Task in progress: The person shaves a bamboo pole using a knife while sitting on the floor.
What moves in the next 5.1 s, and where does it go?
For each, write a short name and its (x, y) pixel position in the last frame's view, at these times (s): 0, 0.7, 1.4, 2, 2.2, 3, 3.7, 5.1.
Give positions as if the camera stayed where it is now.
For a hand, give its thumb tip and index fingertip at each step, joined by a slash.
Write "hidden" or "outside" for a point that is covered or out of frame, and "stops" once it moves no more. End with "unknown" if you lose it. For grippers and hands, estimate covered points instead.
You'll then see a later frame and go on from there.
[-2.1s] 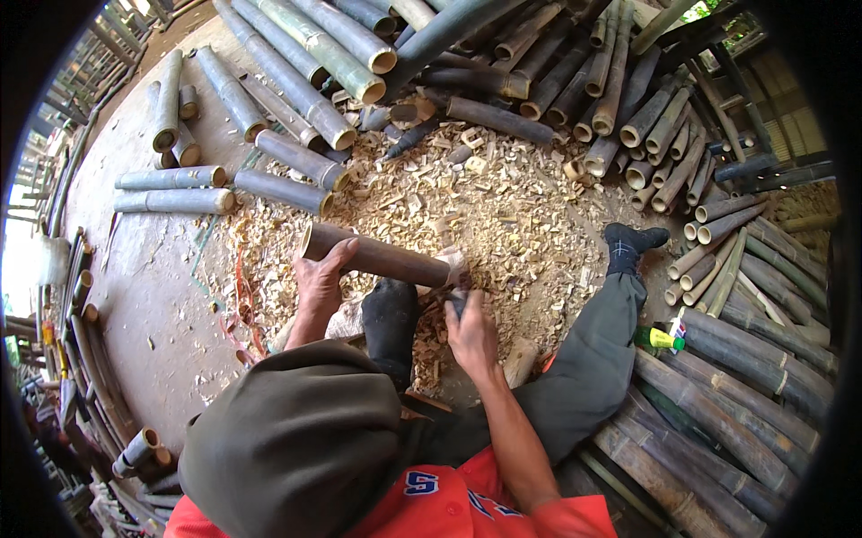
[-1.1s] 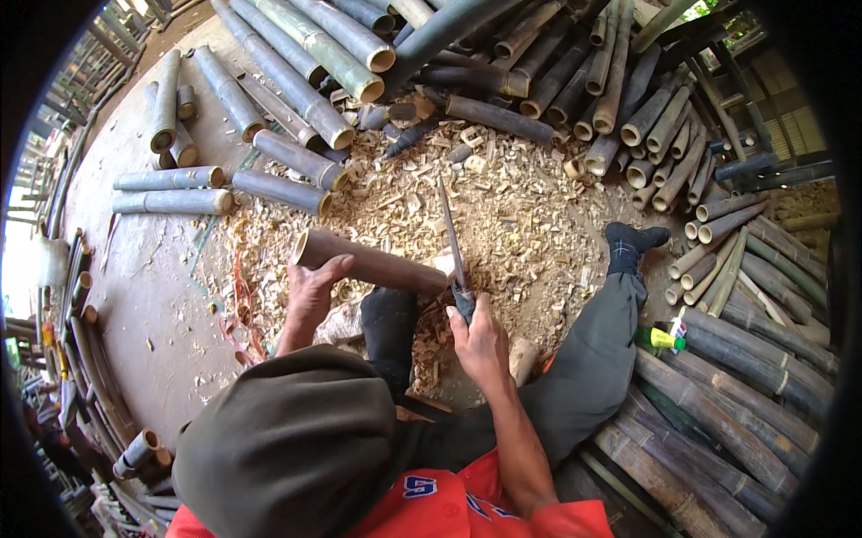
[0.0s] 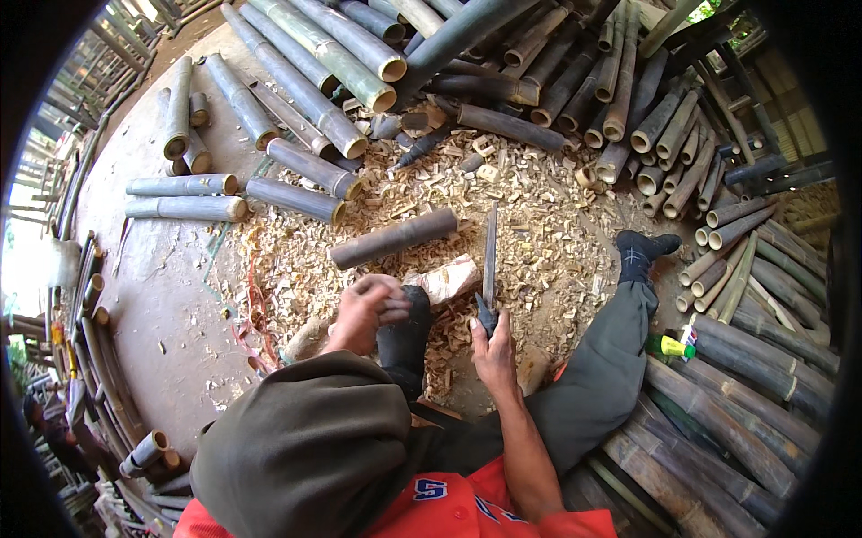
short brown bamboo tube: (395, 238) (406, 176) (386, 252) (388, 263) (392, 262) (394, 261) (384, 263) (398, 261)
long knife with dark handle: (489, 269) (477, 277) (478, 275) (452, 260) (477, 265) (481, 268) (470, 245) (474, 273)
left hand: (392, 284)/(393, 283) (399, 208)/(383, 178) (346, 234)/(342, 230) (361, 237)/(349, 236) (363, 237)/(352, 234) (378, 241)/(370, 235) (368, 256)/(355, 237) (386, 241)/(366, 230)
right hand: (474, 322)/(490, 314) (468, 325)/(489, 317) (469, 325)/(485, 317) (456, 317)/(476, 314) (456, 314)/(474, 309) (459, 313)/(479, 310) (459, 310)/(479, 302) (471, 309)/(492, 305)

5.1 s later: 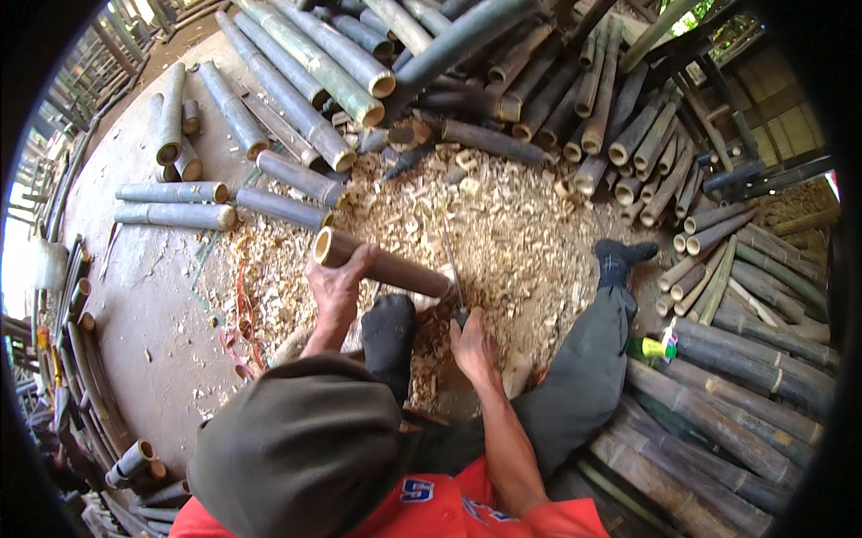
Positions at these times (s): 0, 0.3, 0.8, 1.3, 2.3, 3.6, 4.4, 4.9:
short brown bamboo tube: (382, 266) (376, 266) (384, 265) (372, 270) (374, 269) (380, 272) (380, 279) (387, 289)
long knife with dark handle: (455, 280) (460, 264) (447, 265) (447, 262) (465, 258) (462, 270) (465, 274) (439, 279)
left hand: (372, 247)/(352, 238) (356, 255)/(341, 247) (375, 255)/(357, 240) (351, 249)/(338, 242) (351, 255)/(340, 246) (361, 268)/(346, 245) (362, 294)/(348, 251) (363, 313)/(365, 263)
right hand: (453, 315)/(473, 310) (447, 313)/(463, 307) (449, 312)/(465, 313) (445, 314)/(464, 313) (453, 316)/(470, 307) (447, 318)/(467, 314) (447, 321)/(463, 317) (445, 331)/(462, 327)

